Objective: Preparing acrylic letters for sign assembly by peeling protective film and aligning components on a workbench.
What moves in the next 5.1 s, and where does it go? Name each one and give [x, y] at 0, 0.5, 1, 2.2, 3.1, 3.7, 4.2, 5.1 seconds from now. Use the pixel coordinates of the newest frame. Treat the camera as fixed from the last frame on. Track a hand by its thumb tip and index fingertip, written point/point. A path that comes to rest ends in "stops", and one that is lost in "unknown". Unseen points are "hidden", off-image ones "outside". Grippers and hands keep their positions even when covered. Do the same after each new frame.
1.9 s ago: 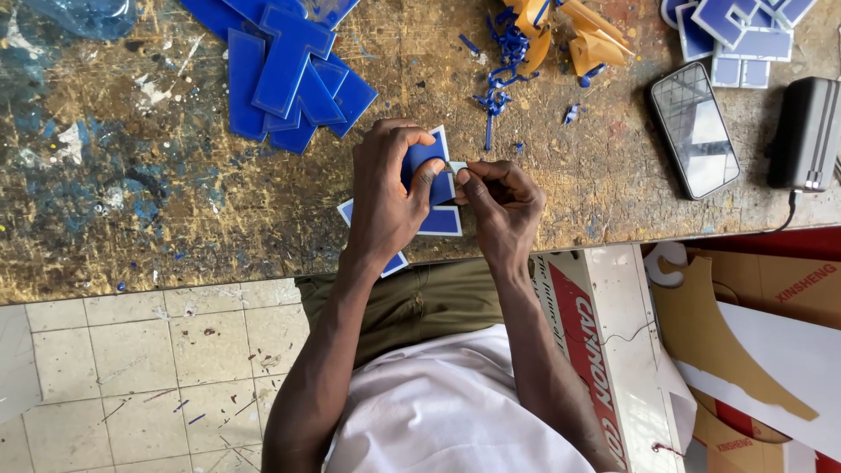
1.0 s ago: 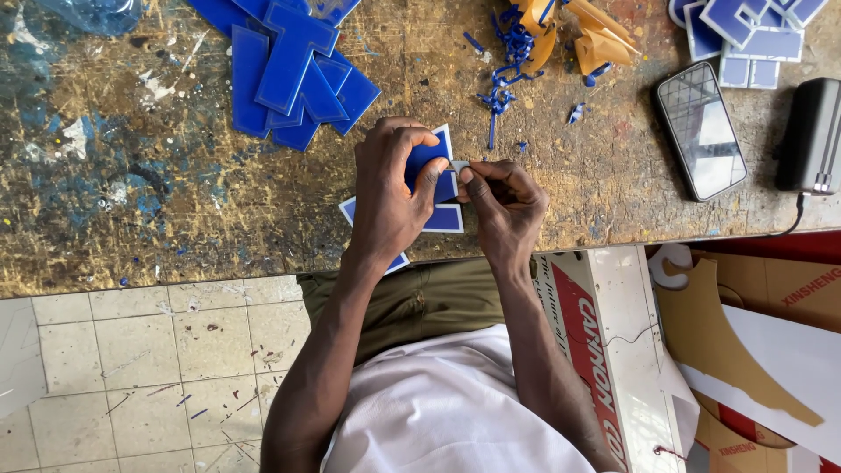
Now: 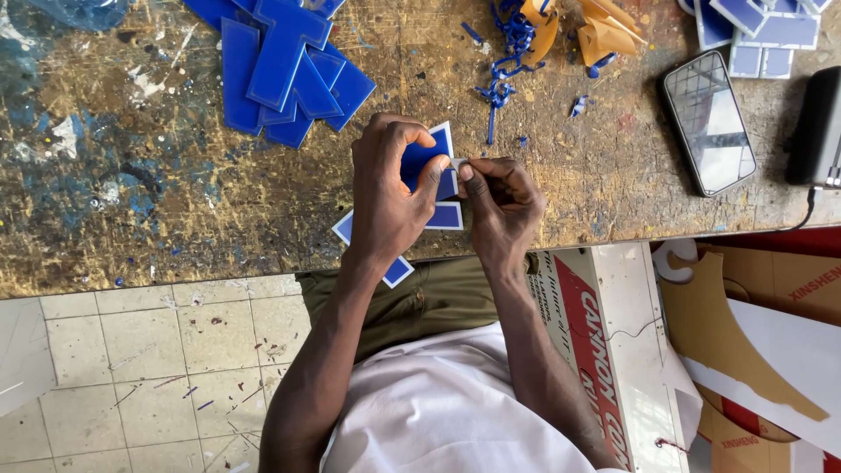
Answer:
left hand: [443, 152]/[433, 147] [444, 148]/[435, 144] [445, 154]/[452, 146] [442, 157]/[451, 161] [425, 148]/[430, 165] [425, 150]/[434, 160] [421, 148]/[430, 158] [420, 139]/[431, 134]

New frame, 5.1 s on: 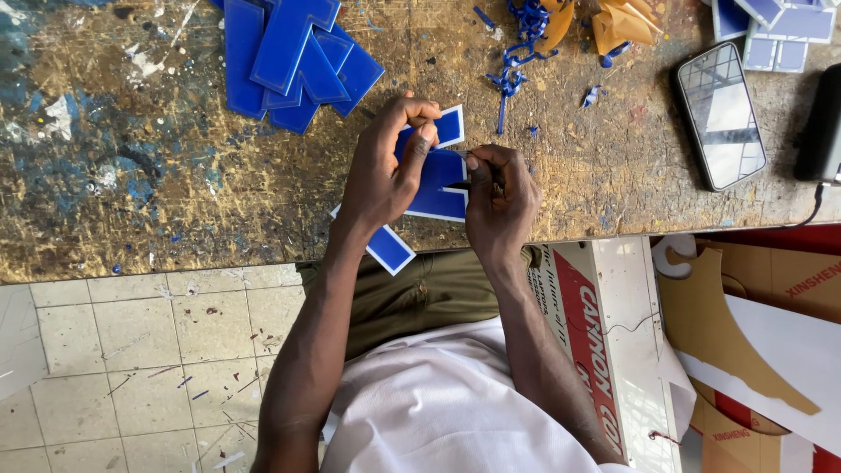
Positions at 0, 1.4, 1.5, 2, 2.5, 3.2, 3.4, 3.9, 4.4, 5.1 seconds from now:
blue acrylic letter M with white border: [423, 166] [417, 161] [418, 162] [426, 171] [446, 212] stops
small metal blade: hidden [473, 175] [476, 183] [481, 179] [502, 230] [500, 241] stops
left hand: [431, 127]/[442, 122] [456, 211]/[439, 172] [455, 211]/[439, 174] [472, 233]/[454, 180] [465, 258]/[478, 226] [467, 260]/[481, 232] [467, 261]/[481, 233] [467, 261]/[486, 234] stops
right hand: [482, 155]/[474, 158] [486, 172]/[481, 156] [490, 176]/[481, 168] [487, 191]/[491, 180] [505, 235]/[511, 228] [502, 247]/[509, 239] stops

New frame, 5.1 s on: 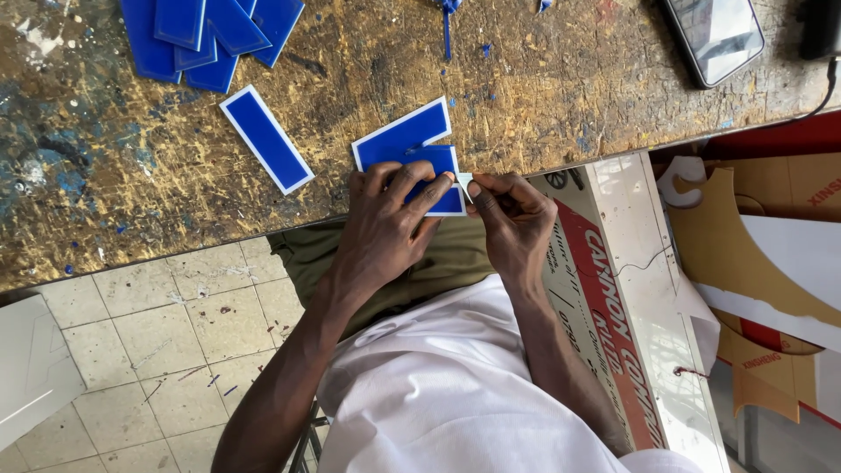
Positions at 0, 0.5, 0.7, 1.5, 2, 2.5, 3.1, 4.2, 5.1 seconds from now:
small metal blade: [464, 181] [463, 181] [462, 183] [465, 179] [464, 183] [474, 178] [485, 175] [489, 170] [477, 170]
left hand: [439, 208]/[452, 179] [438, 208]/[453, 178] [438, 209]/[451, 181] [439, 207]/[453, 176] [440, 210]/[453, 182] [446, 195]/[460, 159] [446, 168]/[451, 181] [444, 171]/[451, 181] [427, 176]/[438, 192]
right hand: [467, 185]/[472, 179] [467, 186]/[469, 183] [470, 189]/[471, 185] [471, 182]/[472, 177] [473, 184]/[471, 182] [484, 181]/[483, 176] [500, 177]/[499, 172] [507, 178]/[511, 165] [499, 177]/[500, 163]

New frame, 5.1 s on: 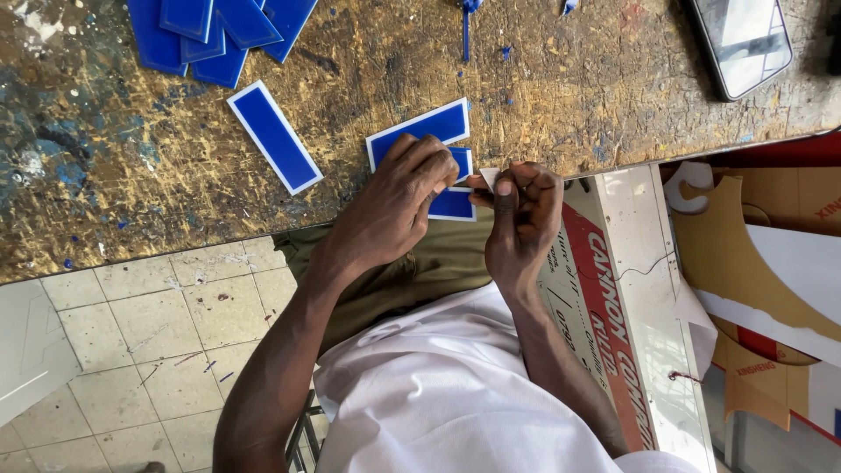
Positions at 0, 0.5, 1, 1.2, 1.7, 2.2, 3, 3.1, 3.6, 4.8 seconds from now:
blue acrylic letter M with white border: [422, 163] [420, 162] [411, 158] [403, 151] [403, 144] [400, 140] [407, 146] stops
small metal blade: [489, 176] [485, 176] [481, 184] [457, 201] [460, 194] [482, 176] [452, 196] stops
left hand: [437, 180]/[448, 198] [441, 179]/[454, 190] [443, 197]/[436, 172] [425, 181]/[425, 169] [411, 168]/[413, 173] [435, 156]/[433, 119] [426, 173]/[422, 170] [425, 172]/[419, 175] stops
right hand: [511, 184]/[512, 170] [506, 184]/[502, 168] [497, 190]/[490, 168] [469, 206]/[473, 177] [475, 196]/[467, 186] [487, 187]/[492, 179] [461, 201]/[457, 209] [461, 201]/[456, 207] [457, 203]/[452, 210] [466, 204]/[457, 207]

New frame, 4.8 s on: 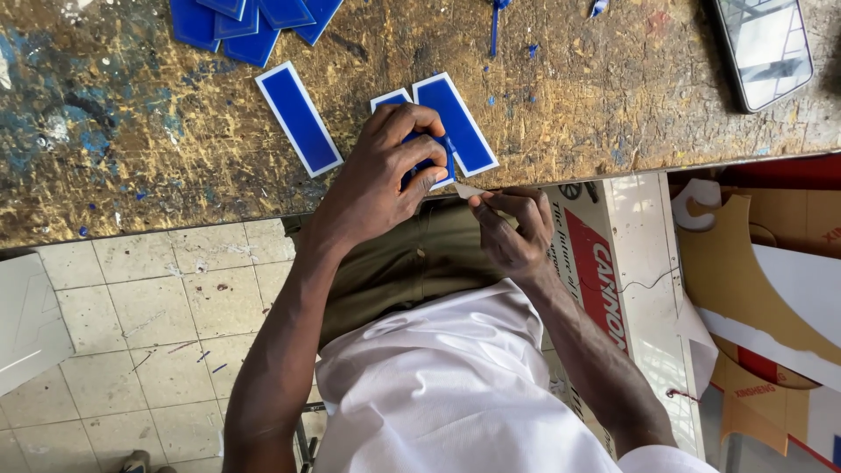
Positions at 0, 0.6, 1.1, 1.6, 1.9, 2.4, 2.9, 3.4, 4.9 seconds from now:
left hand: [445, 165]/[438, 171] [443, 165]/[438, 171] [443, 165]/[439, 172] [443, 165]/[442, 173] [442, 165]/[444, 173] [443, 168]/[445, 174] [443, 175]/[449, 184] [441, 171]/[452, 177] [441, 173]/[454, 176]
right hand: [483, 200]/[473, 203] [485, 207]/[470, 203] [486, 208]/[469, 200] [486, 202]/[467, 195] [484, 203]/[467, 199] [483, 201]/[466, 196] [483, 195]/[472, 200] [494, 182]/[476, 185] [487, 204]/[473, 199]

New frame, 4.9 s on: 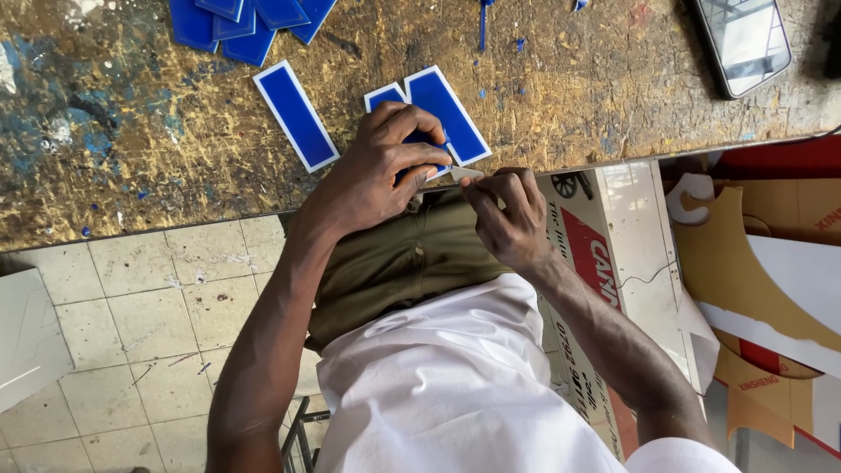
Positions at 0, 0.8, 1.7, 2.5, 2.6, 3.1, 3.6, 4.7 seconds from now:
small metal blade: [464, 173] [465, 159] [493, 136] [480, 122] [480, 122] [480, 122] hidden hidden
thin strip of blue protective film: hidden hidden hidden [450, 123] [449, 124] hidden hidden [487, 30]
left hand: [434, 164]/[447, 167] [434, 162]/[449, 155] [448, 144]/[447, 154] [441, 117]/[441, 130] [439, 112]/[445, 120] [449, 129]/[451, 141] [431, 116]/[434, 126] [498, 10]/[478, 26]
right hand: [480, 194]/[467, 191] [481, 163]/[474, 171] [512, 135]/[493, 136] [501, 124]/[481, 120] [500, 124]/[480, 119] [500, 123]/[481, 118] [502, 125]/[479, 118] [507, 125]/[495, 119]

